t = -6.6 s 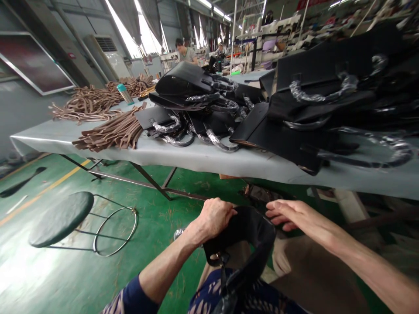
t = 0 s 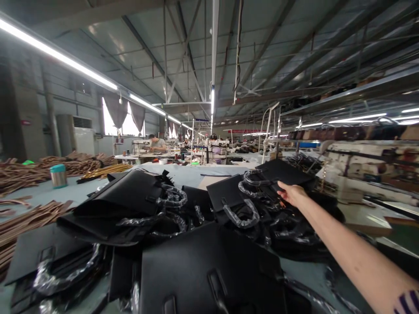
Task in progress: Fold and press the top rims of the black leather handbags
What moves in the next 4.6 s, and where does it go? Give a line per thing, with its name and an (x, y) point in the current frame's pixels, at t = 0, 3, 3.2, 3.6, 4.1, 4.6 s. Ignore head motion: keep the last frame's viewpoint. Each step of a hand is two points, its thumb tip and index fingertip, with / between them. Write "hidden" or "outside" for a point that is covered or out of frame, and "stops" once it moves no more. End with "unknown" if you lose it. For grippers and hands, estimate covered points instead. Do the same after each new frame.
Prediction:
black leather handbag with plastic-wrapped handles: (280, 176) (279, 283) stops

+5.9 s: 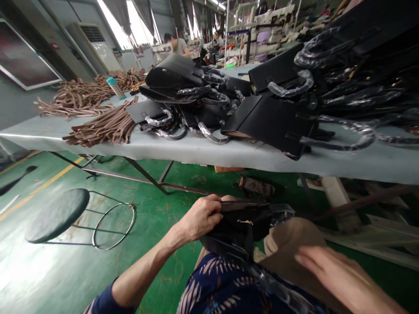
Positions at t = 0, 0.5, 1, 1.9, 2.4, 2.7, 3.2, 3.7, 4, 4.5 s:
black leather handbag with plastic-wrapped handles: (236, 230) (232, 228) (233, 228) (233, 230) (233, 226) stops
left hand: (218, 216)/(216, 222) (214, 211)/(208, 215) (212, 208)/(209, 214) (212, 215)/(211, 210) (212, 203)/(209, 206) (210, 201)/(209, 205) (212, 202)/(209, 205) stops
right hand: (296, 254)/(296, 260) (254, 213)/(248, 209) (257, 208)/(253, 202) (252, 206)/(252, 207) (250, 211)/(249, 201) (249, 207)/(246, 201) (248, 204)/(244, 202) (255, 203)/(250, 200) (252, 203)/(251, 204) (251, 201)/(251, 206)

